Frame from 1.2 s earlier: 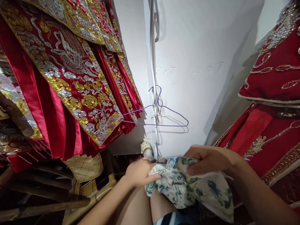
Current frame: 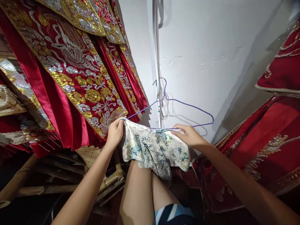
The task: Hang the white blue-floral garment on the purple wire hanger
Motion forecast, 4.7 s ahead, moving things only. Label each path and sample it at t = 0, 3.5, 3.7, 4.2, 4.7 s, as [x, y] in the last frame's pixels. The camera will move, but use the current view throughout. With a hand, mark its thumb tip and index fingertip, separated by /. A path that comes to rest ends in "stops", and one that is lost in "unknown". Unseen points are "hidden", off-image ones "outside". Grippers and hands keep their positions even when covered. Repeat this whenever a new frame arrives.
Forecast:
white blue-floral garment: [156, 150] [153, 144] [155, 144] [160, 141] [171, 140]
purple wire hanger: [167, 112] [160, 111] [159, 111] [157, 112] [156, 111]
left hand: [124, 120]/[128, 124] [151, 164]/[149, 155] [151, 163]/[150, 154] [139, 159]/[135, 155] [164, 160]/[162, 165]
right hand: [173, 131]/[172, 134] [167, 157]/[167, 164] [167, 152]/[166, 159] [172, 157]/[171, 164] [161, 128]/[161, 132]

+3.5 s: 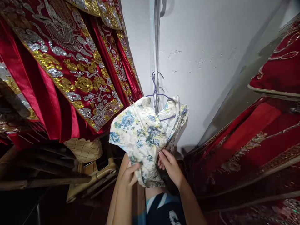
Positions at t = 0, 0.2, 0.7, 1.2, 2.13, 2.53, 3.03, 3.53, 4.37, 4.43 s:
white blue-floral garment: [148, 137] [149, 138] [154, 135] [165, 134] [154, 130] [162, 135] [165, 152] [181, 168] [155, 140] [157, 139]
left hand: [145, 157]/[143, 149] [145, 156]/[144, 148] [133, 152]/[129, 149] [158, 153]/[156, 158] [118, 100]/[121, 103] [133, 133]/[133, 134] [188, 169]/[194, 174] [167, 167]/[155, 171] [122, 126]/[125, 125] [123, 122]/[127, 120]
right hand: [161, 151]/[160, 157] [161, 146]/[160, 152] [165, 151]/[164, 157] [156, 122]/[156, 126] [157, 129]/[157, 134] [157, 152]/[156, 159] unknown

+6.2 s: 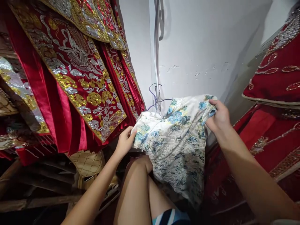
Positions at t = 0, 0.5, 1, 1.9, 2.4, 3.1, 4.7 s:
white blue-floral garment: [176, 141] [172, 143] [168, 144] [160, 142] [155, 141] [162, 140] [171, 153]
purple wire hanger: [159, 108] [166, 111] [172, 114] [163, 115] [160, 113] stops
right hand: [209, 101]/[207, 101] [166, 149]/[157, 139] [209, 120]/[206, 122] [173, 162]/[173, 170] [164, 163]/[165, 173] [165, 122]/[166, 122] [168, 173]/[173, 184]

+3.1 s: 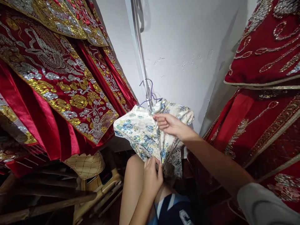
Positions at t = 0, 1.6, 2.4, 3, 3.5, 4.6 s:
white blue-floral garment: [155, 134] [164, 146] [171, 160] [151, 145] [154, 142] [163, 139]
left hand: [160, 164]/[160, 168] [141, 152]/[142, 152] [164, 169]/[165, 177] [121, 147]/[124, 147] [130, 112]/[135, 109] [125, 125]/[124, 123]
right hand: [155, 117]/[156, 117] [163, 164]/[168, 173] [169, 142]/[169, 141] [163, 116]/[165, 119] [166, 124]/[168, 127] [193, 111]/[182, 113]

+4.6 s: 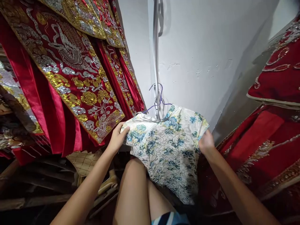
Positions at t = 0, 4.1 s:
white blue-floral garment: [169, 147] [154, 140]
purple wire hanger: [160, 111] [149, 110]
left hand: [130, 126]/[129, 124] [155, 160]/[155, 148]
right hand: [204, 121]/[192, 122] [173, 156]/[174, 165]

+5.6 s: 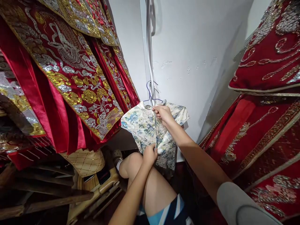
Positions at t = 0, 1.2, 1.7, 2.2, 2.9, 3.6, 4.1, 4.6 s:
white blue-floral garment: [156, 131] [150, 129] [165, 141] [172, 164] [165, 145] [151, 138] stops
purple wire hanger: [153, 104] [153, 104] [153, 104] [153, 104] [153, 104] [153, 104] [153, 104] [163, 106]
left hand: [156, 150]/[156, 152] [114, 110]/[120, 114] [149, 133]/[150, 135] [180, 147]/[183, 150] [151, 156]/[144, 158] [129, 130]/[130, 131] [129, 114]/[127, 119] [138, 105]/[141, 107]
right hand: [152, 106]/[154, 110] [154, 130]/[158, 133] [165, 151]/[169, 159] [165, 136]/[165, 143] [169, 124]/[168, 123] [164, 116]/[171, 120] [162, 121]/[169, 124] [165, 118]/[165, 119]

